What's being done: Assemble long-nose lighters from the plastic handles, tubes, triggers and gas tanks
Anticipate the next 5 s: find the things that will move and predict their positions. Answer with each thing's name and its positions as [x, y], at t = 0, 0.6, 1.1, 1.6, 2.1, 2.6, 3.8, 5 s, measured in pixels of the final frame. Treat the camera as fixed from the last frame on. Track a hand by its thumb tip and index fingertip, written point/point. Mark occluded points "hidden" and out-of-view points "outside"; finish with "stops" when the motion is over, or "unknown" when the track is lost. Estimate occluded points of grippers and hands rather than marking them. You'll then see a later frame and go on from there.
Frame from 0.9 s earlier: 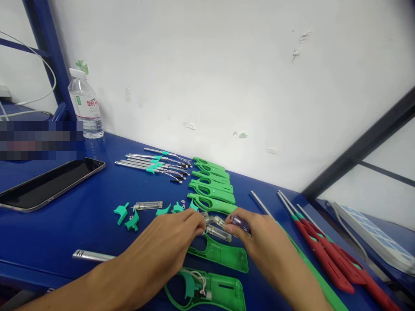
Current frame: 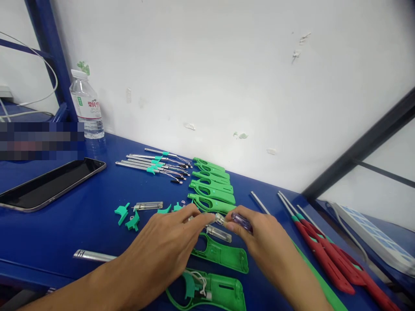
clear plastic gas tank: hidden [215, 226] [211, 221] [213, 219] [212, 223] [211, 223] [210, 222] [229, 216]
purple-handled screwdriver: hidden [241, 231] [238, 232] [239, 229] [238, 230] [235, 226] [235, 229] [253, 224]
left hand: [193, 223]/[216, 222] [201, 207]/[202, 215] [206, 207]/[200, 220] [204, 205]/[202, 212] [202, 209]/[196, 226] [192, 215]/[171, 237] [186, 216]/[161, 233] unknown

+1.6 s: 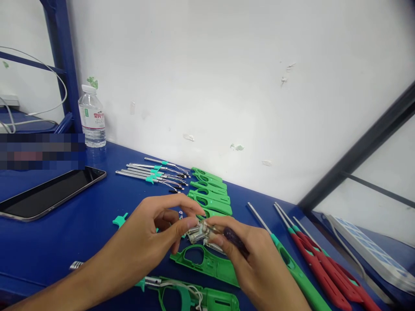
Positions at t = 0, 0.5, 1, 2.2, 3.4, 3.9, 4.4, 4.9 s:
clear plastic gas tank: [210, 230] [210, 234] [208, 233] [207, 232] [226, 226] [216, 254] stops
purple-handled screwdriver: [235, 240] [234, 241] [232, 237] [231, 240] [248, 235] [238, 254] [238, 257] [239, 259]
left hand: [202, 215]/[200, 222] [200, 219]/[194, 236] [191, 225]/[170, 246] [185, 226]/[160, 243] unknown
right hand: [208, 234]/[196, 233] [215, 236]/[199, 234] [221, 237]/[201, 236] [212, 238]/[200, 237] [229, 231]/[218, 229] [216, 257]/[210, 255] [214, 259]/[208, 252] [215, 264]/[208, 256]

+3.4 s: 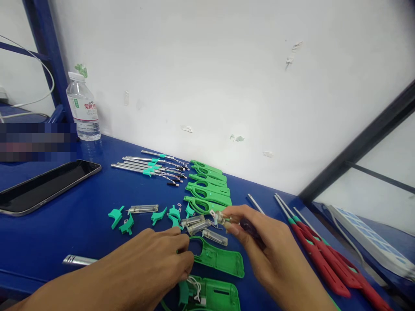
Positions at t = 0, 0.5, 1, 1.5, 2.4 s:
clear plastic gas tank: [224, 219] [214, 246] [214, 247] [213, 248] [213, 251]
purple-handled screwdriver: [247, 227] [237, 246] [236, 249] [237, 251] [236, 256]
right hand: [228, 223]/[216, 222] [213, 249]/[207, 247] [212, 252]/[206, 245] [213, 256]/[206, 248] [217, 258]/[206, 253]

